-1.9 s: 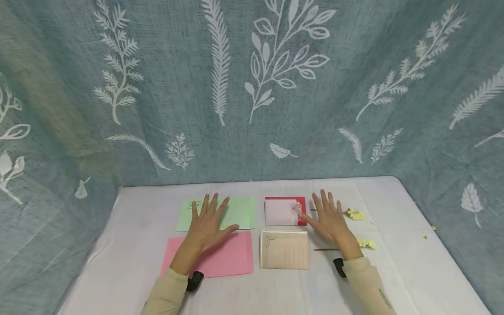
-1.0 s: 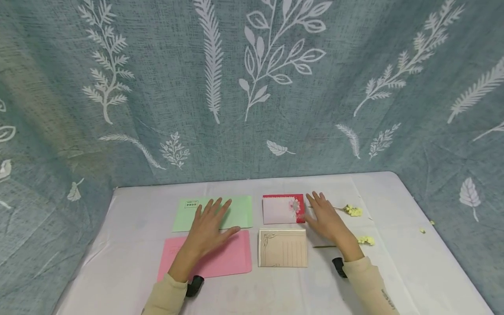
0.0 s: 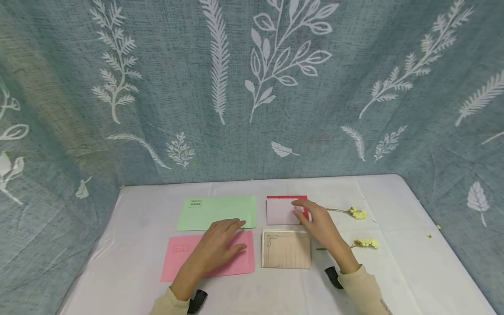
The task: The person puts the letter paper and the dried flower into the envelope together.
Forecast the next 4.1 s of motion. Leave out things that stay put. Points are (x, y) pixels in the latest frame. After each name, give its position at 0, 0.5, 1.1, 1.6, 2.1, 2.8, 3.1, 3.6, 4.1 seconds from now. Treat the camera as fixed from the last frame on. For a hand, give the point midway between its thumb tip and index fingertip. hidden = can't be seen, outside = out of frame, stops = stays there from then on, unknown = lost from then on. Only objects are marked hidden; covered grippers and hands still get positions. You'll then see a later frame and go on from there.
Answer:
left hand: (236, 231) (238, 241) (239, 250) stops
right hand: (282, 206) (273, 214) (255, 228) (246, 239) (243, 242) (238, 250) (239, 248) (241, 245) (258, 237)

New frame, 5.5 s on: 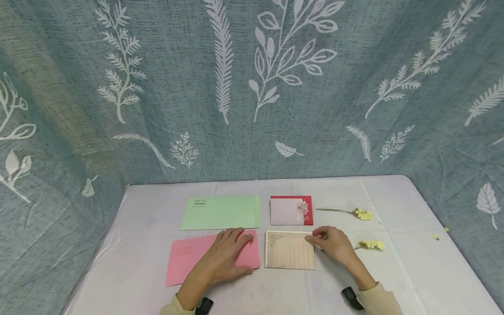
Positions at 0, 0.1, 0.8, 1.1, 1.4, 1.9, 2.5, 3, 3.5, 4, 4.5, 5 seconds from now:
beige lined letter paper: (290, 250) (290, 250) (290, 249) (289, 248) (288, 246) (287, 245) (285, 244) (282, 245) (279, 249) (279, 248) (277, 247) (270, 248)
right hand: (298, 234) (298, 236) (297, 237) (296, 237) (296, 235) (295, 234) (291, 229) (289, 230) (286, 236) (286, 233) (284, 236) (278, 239)

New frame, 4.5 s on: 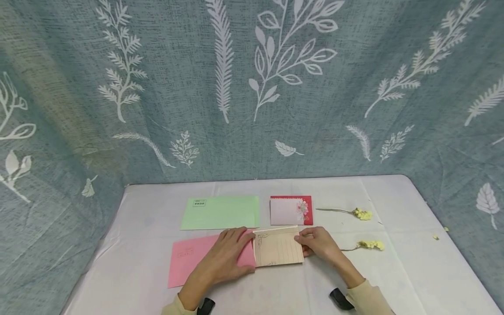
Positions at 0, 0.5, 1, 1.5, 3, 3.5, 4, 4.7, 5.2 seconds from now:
beige lined letter paper: (277, 246) (270, 248) (263, 249) (258, 249) hidden hidden hidden hidden hidden
right hand: (284, 236) (278, 238) (273, 242) (268, 243) (251, 250) (251, 251) (260, 244) (310, 223) (340, 228)

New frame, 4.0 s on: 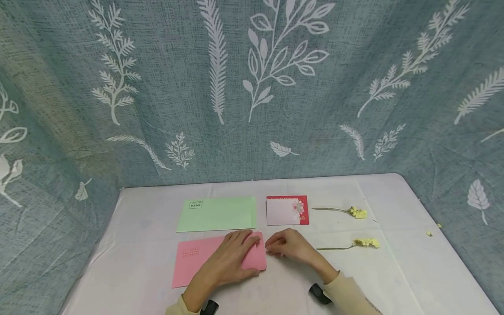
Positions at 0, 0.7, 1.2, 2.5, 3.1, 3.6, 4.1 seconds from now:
yellow dried flower sprig: (354, 245) (354, 245) (354, 245) (340, 241) (313, 244) (300, 244) (282, 246)
right hand: (257, 245) (306, 223) (336, 227) (344, 237) (318, 236) (305, 235) (287, 237)

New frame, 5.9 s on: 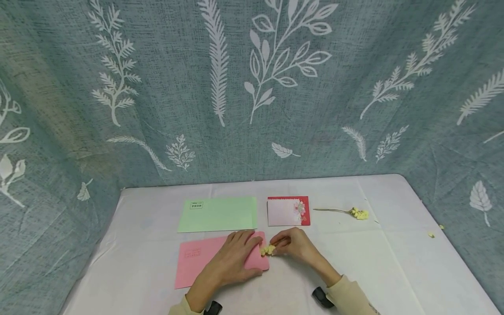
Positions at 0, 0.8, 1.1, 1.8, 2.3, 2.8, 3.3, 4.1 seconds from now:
left hand: (253, 253) (254, 253) (254, 253) (254, 253) (255, 249) (241, 223) (238, 214) (242, 213)
right hand: (261, 244) (254, 245) (252, 246) (255, 243) (260, 224) (257, 212) (250, 208) (247, 206)

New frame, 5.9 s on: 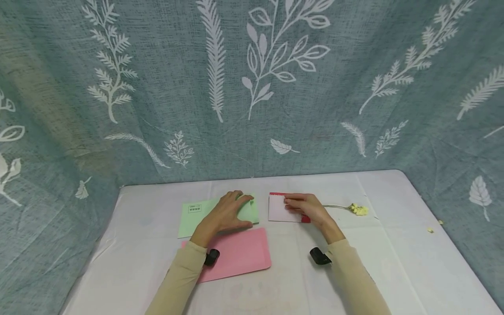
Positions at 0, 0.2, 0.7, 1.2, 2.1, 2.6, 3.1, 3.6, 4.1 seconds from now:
red and pink floral card: (290, 207) (290, 207) (290, 207) (289, 207) (286, 208) (279, 204) (274, 208) (271, 209) (269, 209)
right hand: (276, 198) (285, 196) (295, 203) (295, 204) (293, 198) (286, 197) (281, 200) (277, 201) (276, 202)

